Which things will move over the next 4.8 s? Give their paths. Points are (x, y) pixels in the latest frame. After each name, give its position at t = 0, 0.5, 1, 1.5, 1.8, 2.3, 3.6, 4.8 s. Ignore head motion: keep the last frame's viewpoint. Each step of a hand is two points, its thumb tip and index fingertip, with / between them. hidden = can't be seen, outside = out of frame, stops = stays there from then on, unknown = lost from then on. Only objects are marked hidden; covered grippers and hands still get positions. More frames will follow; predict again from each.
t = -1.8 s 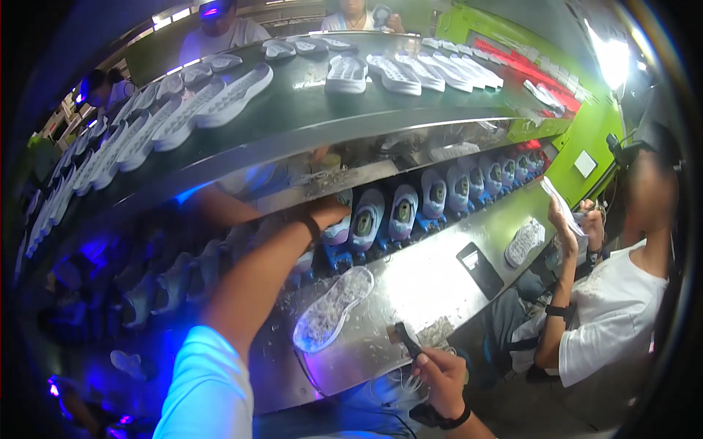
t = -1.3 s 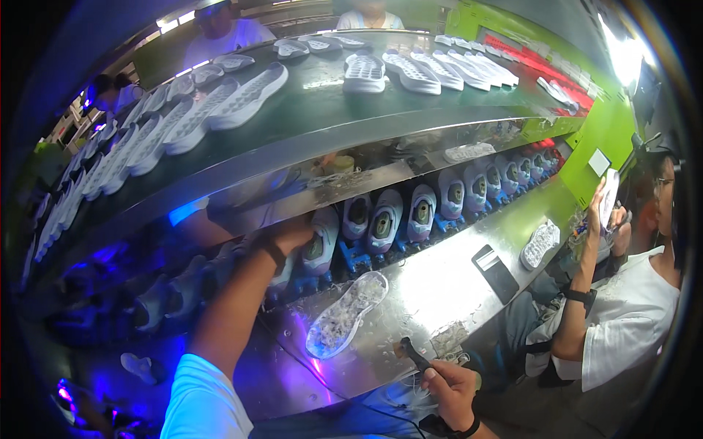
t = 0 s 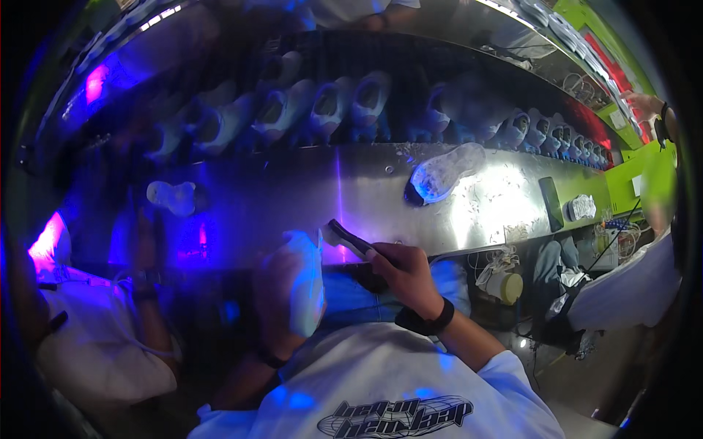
black glue brush: (349, 239) (342, 267) (360, 288) (382, 253) (363, 228) (339, 234) (375, 270) (416, 223)
white shoe upper on last: (303, 281) (303, 288) (311, 276) (335, 245) (318, 222) (290, 200) (300, 234) (335, 232)
left hand: (322, 291)/(306, 260) (319, 293)/(303, 269) (326, 282)/(311, 247) (328, 254)/(323, 211) (321, 240)/(313, 197) (299, 236)/(285, 182) (286, 239)/(285, 205) (302, 221)/(330, 229)
right hand: (372, 252)/(371, 258) (364, 277)/(361, 272) (382, 305)/(379, 295) (414, 270)/(412, 253) (389, 242)/(385, 225) (359, 247)/(359, 236) (409, 280)/(407, 267) (460, 236)/(457, 213)

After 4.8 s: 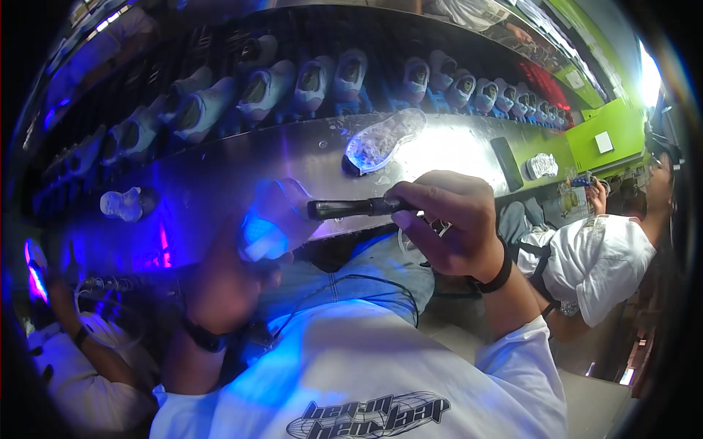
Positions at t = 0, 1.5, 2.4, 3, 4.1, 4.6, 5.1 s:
black glue brush: (349, 207) (444, 198) (418, 198) (285, 218) (280, 287) (301, 250) (271, 213)
white shoe upper on last: (275, 219) (411, 68) stops
white shoe upper on last: (312, 85) (405, 68) (317, 82) (196, 253) (218, 278) (230, 239) (204, 202)
left hand: (236, 214)/(268, 218) (407, 71)/(396, 45) (291, 93)/(292, 79) (243, 259)/(212, 221) (256, 278)/(225, 245) (257, 253)/(239, 208) (238, 230)/(222, 186)
right hand: (401, 217)/(395, 193) (456, 214)/(448, 216) (432, 221)/(424, 220) (308, 235)/(311, 244) (306, 301)/(304, 290) (333, 270)/(332, 252) (291, 227)/(286, 211)

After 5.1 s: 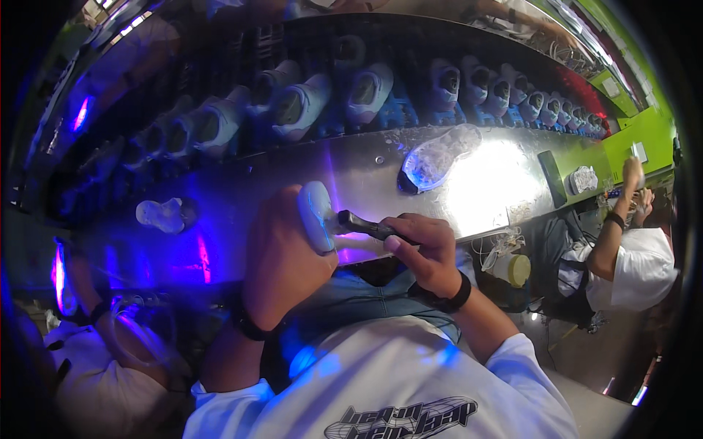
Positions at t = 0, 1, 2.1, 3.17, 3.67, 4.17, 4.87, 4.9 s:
black glue brush: (366, 227) (360, 234) (412, 272) (422, 241) (500, 203) (507, 212) (484, 222) (481, 223)
white shoe upper on last: (317, 217) (318, 252) (320, 244) (334, 242) (404, 157) (420, 100) stops
white shoe upper on last: (299, 106) (299, 106) (299, 106) (299, 106) (299, 106) (317, 93) (329, 84) (330, 89)
left hand: (325, 243)/(313, 195) (310, 276)/(284, 212) (289, 240)/(297, 234) (333, 270)/(366, 279) (424, 147)/(415, 118) (446, 90)/(437, 78) (301, 56)/(311, 56) (294, 64)/(305, 64)
right hand: (388, 242)/(383, 225) (391, 254)/(388, 244) (456, 287)/(451, 266) (449, 251)/(442, 237) (511, 225)/(503, 220) (517, 228)/(508, 233) (497, 243)/(488, 241) (493, 246)/(484, 243)

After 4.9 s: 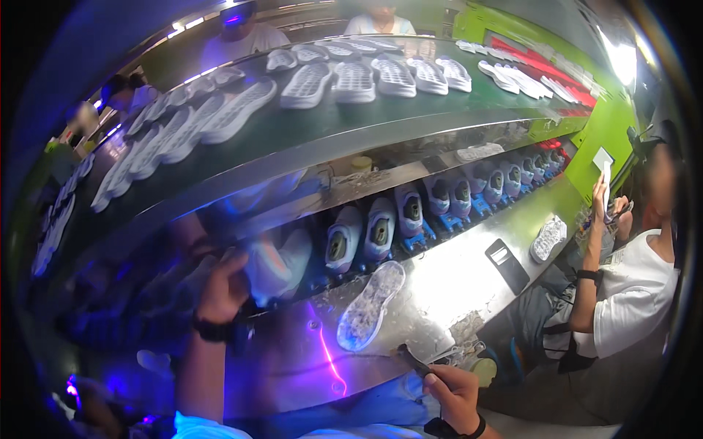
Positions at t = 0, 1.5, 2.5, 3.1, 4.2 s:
black glue brush: (413, 360) (291, 430) (301, 425) (264, 401) (275, 398)
white shoe upper on last: (265, 271) (278, 425) (294, 400) (261, 380) (276, 396)
left hand: (233, 254)/(245, 246) (271, 435)/(246, 423) (267, 419)/(245, 397) (248, 407)/(226, 380) (247, 434)/(233, 394)
right hand: (426, 378)/(420, 374) (308, 437)/(312, 438) outside/(323, 428) (283, 410)/(279, 399) (293, 413)/(296, 403)

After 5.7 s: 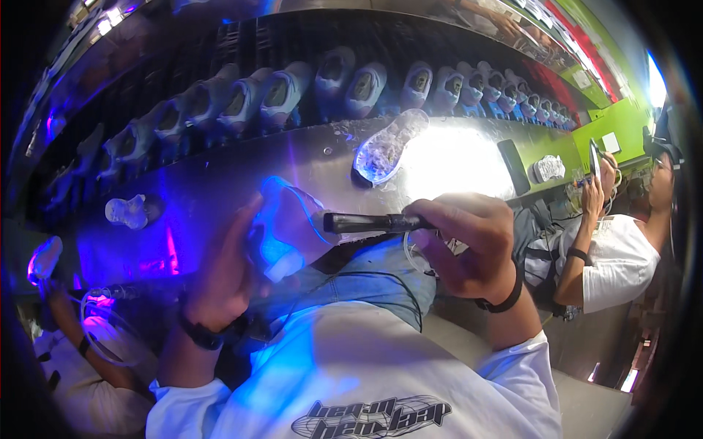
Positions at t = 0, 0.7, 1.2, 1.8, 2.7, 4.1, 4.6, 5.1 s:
black glue brush: (365, 223) (380, 211) (447, 185) (463, 196) (424, 236) (279, 275) (295, 289) (304, 249)
white shoe upper on last: (289, 227) (303, 225) (388, 174) (407, 103) (420, 48) stops
white shoe upper on last: (333, 74) (333, 74) (333, 74) (333, 74) (283, 102) (246, 281) (255, 266) (270, 236)
left hand: (240, 204)/(276, 218) (275, 231)/(322, 255) (370, 151)/(379, 138) (403, 38)/(397, 33) (260, 71)/(273, 67) (252, 289)/(231, 265) (264, 280)/(238, 243) (261, 253)/(243, 210)
right hand: (419, 235)/(414, 212) (412, 219)/(406, 199) (464, 208)/(455, 205) (474, 209)/(468, 211) (437, 262)/(433, 252) (302, 283)/(300, 283) (320, 304)/(319, 290) (339, 260)/(336, 241)

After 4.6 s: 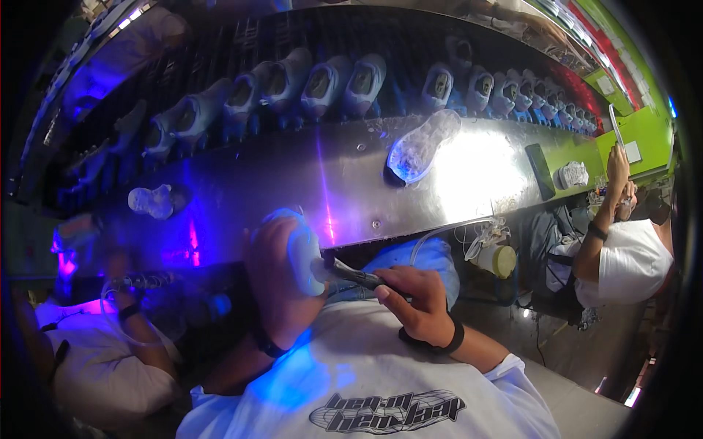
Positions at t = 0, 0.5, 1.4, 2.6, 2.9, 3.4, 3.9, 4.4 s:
black glue brush: (351, 274) (368, 233) (334, 222) (369, 254) (383, 253) (392, 219) (403, 215) (410, 197)
white shoe upper on last: (302, 254) (320, 224) (277, 186) (299, 230) (294, 224) (309, 222) (315, 226) (316, 230)
left hand: (316, 266)/(299, 224) (317, 237)/(308, 192) (287, 224)/(273, 175) (295, 243)/(290, 206) (279, 211)/(282, 186) (289, 200)/(294, 191) (282, 204)/(294, 202) (280, 225)/(332, 241)
right hand: (377, 290)/(375, 276) (402, 246)/(399, 227) (352, 236)/(354, 224) (402, 266)/(399, 249) (423, 266)/(419, 250) (439, 235)/(436, 219) (457, 227)/(451, 206) (467, 206)/(457, 176)

